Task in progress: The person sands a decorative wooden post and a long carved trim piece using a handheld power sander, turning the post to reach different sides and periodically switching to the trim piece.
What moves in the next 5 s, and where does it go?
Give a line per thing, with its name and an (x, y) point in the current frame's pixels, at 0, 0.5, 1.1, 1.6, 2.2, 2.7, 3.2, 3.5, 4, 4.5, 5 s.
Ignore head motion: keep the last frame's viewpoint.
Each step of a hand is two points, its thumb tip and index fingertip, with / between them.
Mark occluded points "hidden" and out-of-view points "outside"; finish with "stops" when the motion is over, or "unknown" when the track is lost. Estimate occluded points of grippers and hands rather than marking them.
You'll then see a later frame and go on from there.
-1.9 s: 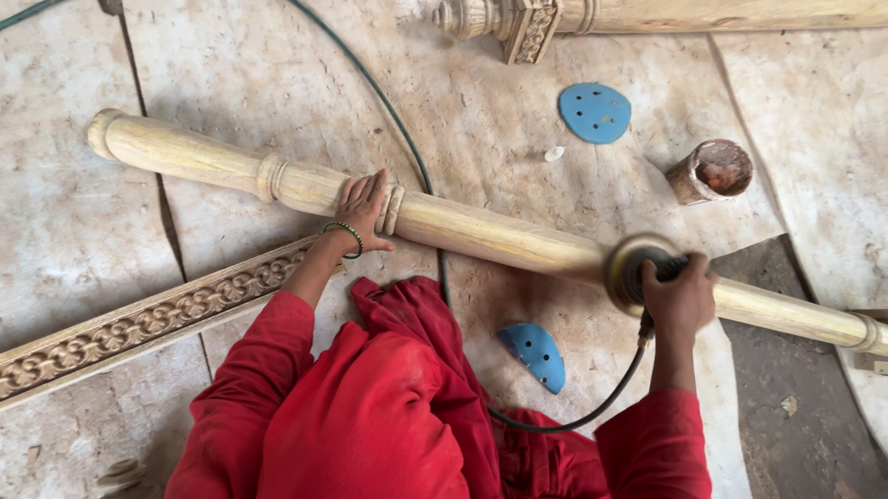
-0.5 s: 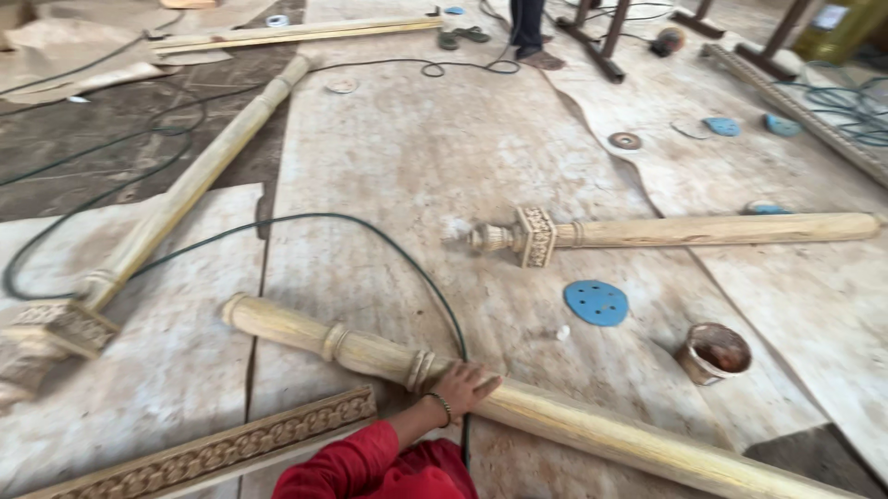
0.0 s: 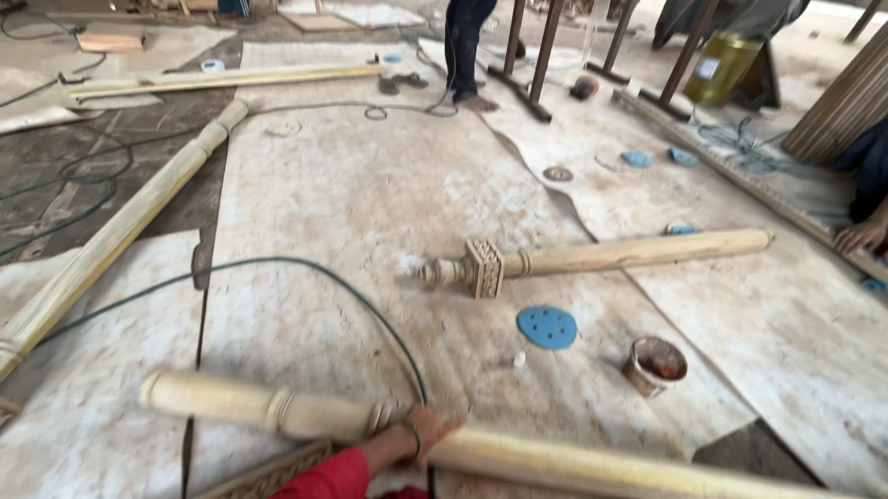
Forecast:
long turned wooden post: (534, 463) (538, 442) (525, 462) (522, 450) (517, 445) (514, 443) (512, 445) (513, 447) (524, 451) stops
yellow and black power sander: hidden outside outside outside (590, 446) (563, 435) (589, 436) (634, 443) (709, 468) (567, 426) (647, 466)
left hand: (423, 467)/(467, 412) (436, 454)/(472, 405) (443, 484)/(465, 422) (446, 469)/(464, 411) (442, 464)/(449, 416) (442, 463)/(448, 416) (443, 466)/(446, 417) (445, 467)/(448, 417) (445, 472)/(451, 415) (447, 470)/(451, 410) (445, 469)/(447, 419)

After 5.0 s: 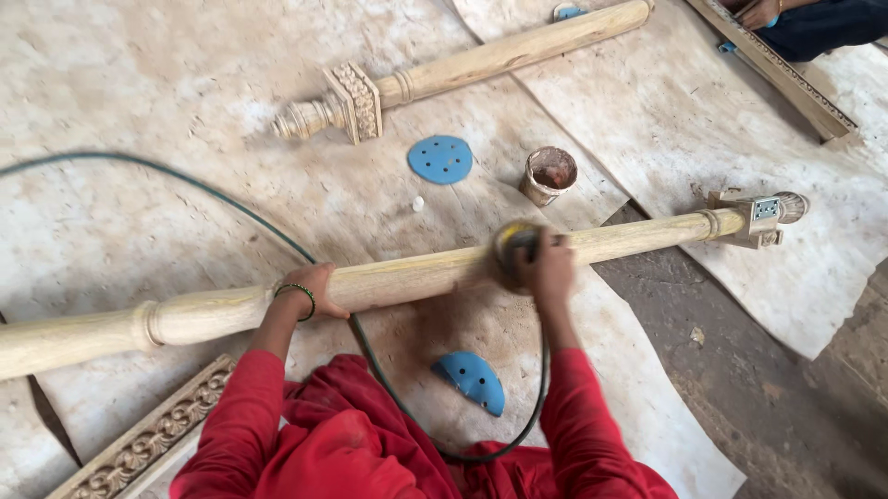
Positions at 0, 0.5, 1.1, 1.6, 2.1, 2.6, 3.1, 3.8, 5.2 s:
long turned wooden post: (416, 277) (409, 272) (418, 277) (417, 275) (417, 274) (414, 273) (401, 275) stops
yellow and black power sander: (522, 255) (443, 261) (539, 249) (444, 255) (540, 244) (598, 256) (377, 265) (311, 275) (414, 256)
left hand: (344, 319)/(331, 273) (344, 311)/(327, 267) (344, 322)/(322, 277) (350, 322)/(328, 274) (348, 321)/(324, 268) (345, 314)/(326, 266) (219, 310)/(187, 273) (182, 343)/(161, 293) (171, 341)/(160, 290)
right hand: (519, 249)/(537, 227) (440, 258)/(453, 232) (538, 231)/(554, 221) (433, 250)/(442, 223) (538, 239)/(555, 219) (590, 243)/(610, 225) (364, 255)/(369, 234) (294, 266)/(299, 241) (401, 244)/(404, 218)

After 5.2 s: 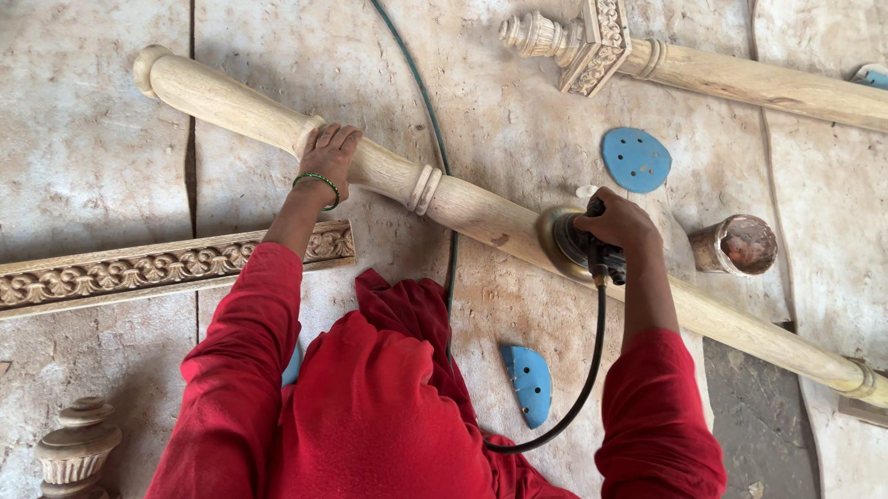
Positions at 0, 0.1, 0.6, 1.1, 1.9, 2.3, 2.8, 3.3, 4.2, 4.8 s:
long turned wooden post: (555, 245) (557, 247) (562, 251) (561, 250) (562, 251) (559, 246) (567, 257) stops
yellow and black power sander: (580, 244) (587, 246) (621, 260) (654, 272) (716, 296) (745, 310) (690, 283) (541, 224) (510, 218) (619, 266)
left hand: (340, 179)/(357, 132) (340, 179)/(358, 132) (336, 177)/(358, 131) (335, 173)/(355, 130) (345, 183)/(358, 133) (347, 184)/(357, 131) (370, 175)/(377, 145) (363, 188)/(378, 146) (367, 170)/(377, 144) (369, 170)/(381, 140)
right hand: (579, 226)/(594, 203) (585, 229)/(600, 208) (615, 243)/(633, 227) (652, 254)/(674, 235) (712, 279)/(731, 266) (750, 296)/(777, 286) (684, 263)/(701, 250) (540, 211)/(549, 194) (512, 209)/(520, 187) (621, 259)/(639, 238)

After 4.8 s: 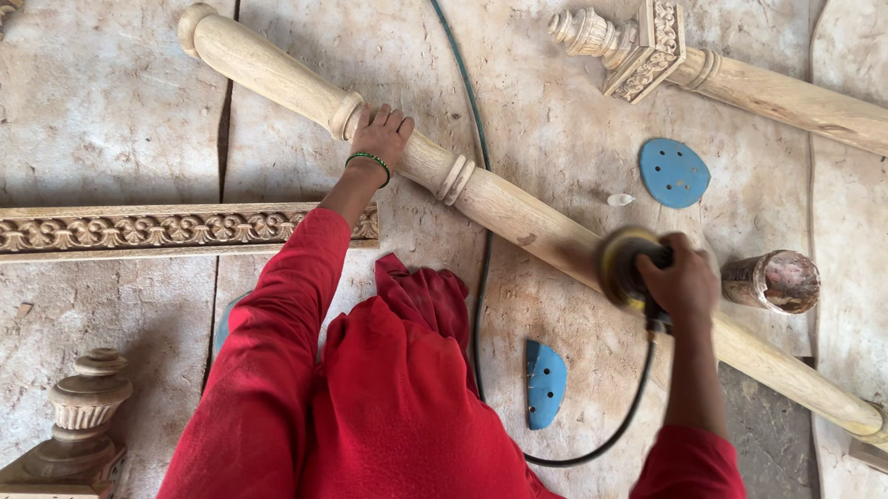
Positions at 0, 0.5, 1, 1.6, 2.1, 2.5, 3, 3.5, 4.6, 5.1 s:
long turned wooden post: (583, 255) (579, 252) (571, 249) (571, 243) (567, 254) (584, 256) (588, 252) (621, 266) (618, 310) (656, 349)
yellow and black power sander: (637, 270) (671, 290) (550, 217) (636, 264) (546, 219) (566, 222) (715, 326) (709, 491) outside outside
left hand: (392, 146)/(408, 118) (395, 140)/(407, 115) (385, 148)/(403, 117) (368, 151)/(403, 115) (363, 154)/(403, 120) (371, 155)/(408, 122) (382, 156)/(408, 116) (462, 201)/(489, 161) (646, 330)/(628, 302) (617, 348)/(643, 305)
right hand: (640, 262)/(661, 244) (680, 274)/(714, 253) (556, 205)/(577, 169) (643, 259)/(679, 229) (549, 217)/(578, 176) (568, 217)/(597, 182) (714, 330)/(763, 326) (717, 489)/outside (742, 451)/(763, 446) (696, 415)/(733, 422)

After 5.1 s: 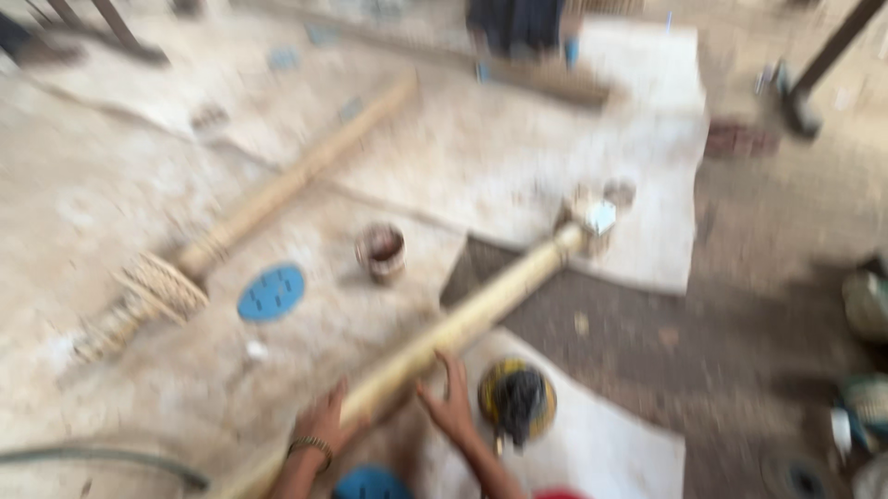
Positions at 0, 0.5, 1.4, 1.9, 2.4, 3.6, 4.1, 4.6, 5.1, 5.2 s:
long turned wooden post: (388, 378) (389, 398) (402, 427) (350, 449) (346, 484) (447, 393) (467, 357) (460, 346) (474, 334) (478, 327)
left hand: (362, 421)/(341, 378) (359, 398)/(337, 416) (358, 461)/(342, 429) outside outside outside (369, 494)/(332, 454) (324, 492)/(310, 441) outside outside
right hand: (418, 388)/(439, 354) (403, 403)/(378, 394) (366, 466)/(388, 410) outside/(352, 480) (413, 454)/(414, 466) (469, 404)/(451, 395) (434, 425)/(432, 420) (419, 453)/(409, 406) outside outside

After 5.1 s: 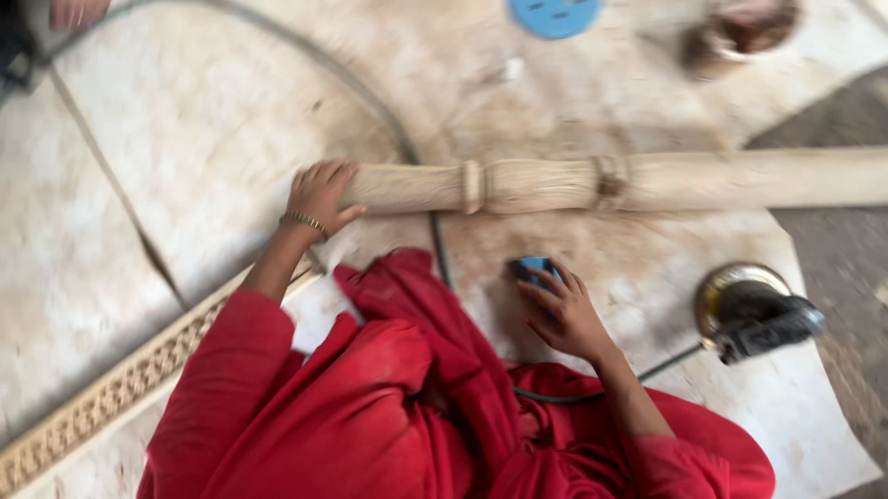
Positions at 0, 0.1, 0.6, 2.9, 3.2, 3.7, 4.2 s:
long turned wooden post: (763, 179) (786, 178) (755, 167) (685, 172) (683, 167) (685, 163) (752, 164)
yellow and black power sander: (749, 313) (749, 313) (749, 313) (719, 294) (665, 271) (306, 189) (303, 191)
left hand: (364, 211)/(355, 161) (356, 215)/(338, 163) (315, 192)/(311, 176) (294, 191)/(309, 193) (294, 198)/(304, 205) (313, 199)/(324, 210) (315, 195)/(326, 199)
right hand: (529, 319)/(523, 281) (526, 325)/(516, 295) (520, 340)/(516, 296) (724, 276)/(770, 270) (673, 261)/(720, 248) (370, 199)/(346, 148) (341, 187)/(338, 135)

